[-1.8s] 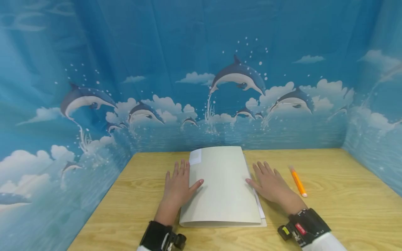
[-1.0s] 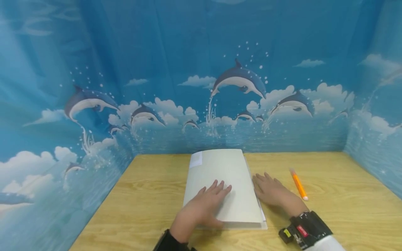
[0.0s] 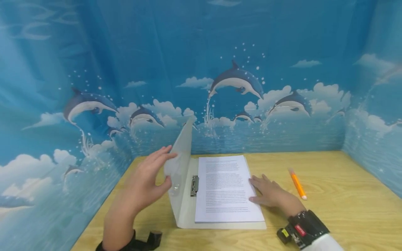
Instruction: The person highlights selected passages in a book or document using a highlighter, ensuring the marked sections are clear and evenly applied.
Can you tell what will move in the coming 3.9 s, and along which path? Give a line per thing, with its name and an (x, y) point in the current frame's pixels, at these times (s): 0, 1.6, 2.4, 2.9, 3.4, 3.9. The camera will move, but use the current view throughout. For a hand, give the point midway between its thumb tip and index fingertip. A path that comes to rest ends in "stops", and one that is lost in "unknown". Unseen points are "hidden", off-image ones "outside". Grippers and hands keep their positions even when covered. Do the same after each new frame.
pale folder with printed pages: (183, 178) (178, 187) (177, 187) (171, 188) stops
orange highlighter: (298, 185) (298, 185) (297, 184) (286, 176) (234, 193) (234, 195)
clear highlighter cap: (291, 171) (291, 171) (291, 172) (276, 170) hidden hidden
left hand: (173, 166) (185, 205) (186, 207) (199, 189) (225, 197) (227, 200)
right hand: (249, 189) (249, 190) (290, 181) (282, 180) (234, 197) (232, 198)

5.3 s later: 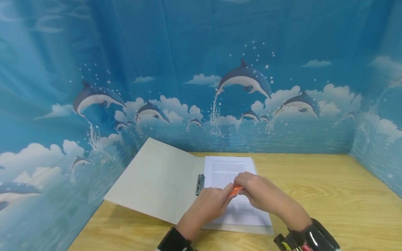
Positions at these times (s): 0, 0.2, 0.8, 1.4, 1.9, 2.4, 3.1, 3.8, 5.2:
orange highlighter: (237, 190) (240, 190) (278, 173) (302, 171) (303, 169) (292, 156) (261, 149) (240, 158) (238, 161)
left hand: (233, 195) (235, 195) (237, 213) (254, 245) (232, 215) (214, 203) (235, 211) stops
right hand: (236, 192) (238, 192) (279, 176) (304, 176) (303, 173) (288, 155) (255, 151) (238, 158) (238, 161)

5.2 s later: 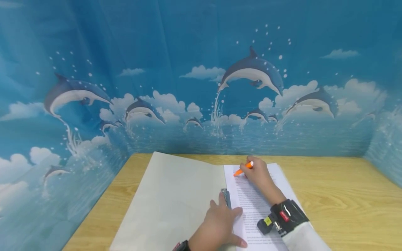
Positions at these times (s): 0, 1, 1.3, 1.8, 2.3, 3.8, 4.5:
orange highlighter: (244, 169) (247, 168) (250, 167) (256, 167) (262, 167) (279, 165) (246, 164)
right hand: (243, 167) (247, 167) (250, 166) (255, 165) (262, 164) (276, 160) (245, 163)

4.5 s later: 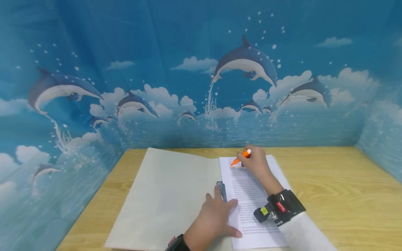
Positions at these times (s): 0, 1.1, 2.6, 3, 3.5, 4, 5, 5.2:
orange highlighter: (241, 158) (239, 162) (250, 159) (254, 158) (259, 158) (265, 157) (274, 156) (272, 155)
right hand: (240, 156) (236, 159) (249, 158) (253, 157) (257, 156) (263, 155) (272, 154) (271, 153)

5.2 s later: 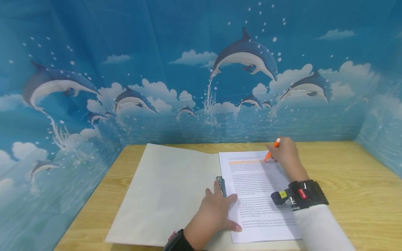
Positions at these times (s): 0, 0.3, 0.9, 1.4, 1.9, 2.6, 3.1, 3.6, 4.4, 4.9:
orange highlighter: (272, 151) (267, 146) (241, 155) (237, 156) (237, 157) (236, 157) (235, 158) (235, 159) (238, 158) (241, 159)
right hand: (270, 148) (267, 145) (237, 154) (235, 153) (235, 154) (235, 155) (234, 157) (234, 158) (235, 156) (239, 155)

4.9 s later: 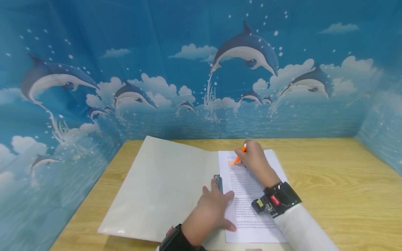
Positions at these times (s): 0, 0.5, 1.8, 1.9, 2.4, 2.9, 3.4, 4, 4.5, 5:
orange highlighter: (241, 155) (245, 154) (261, 154) (262, 154) (271, 153) (276, 154) (265, 147) (234, 155) stops
right hand: (238, 151) (243, 151) (258, 152) (260, 151) (269, 150) (274, 151) (261, 146) (231, 151) stops

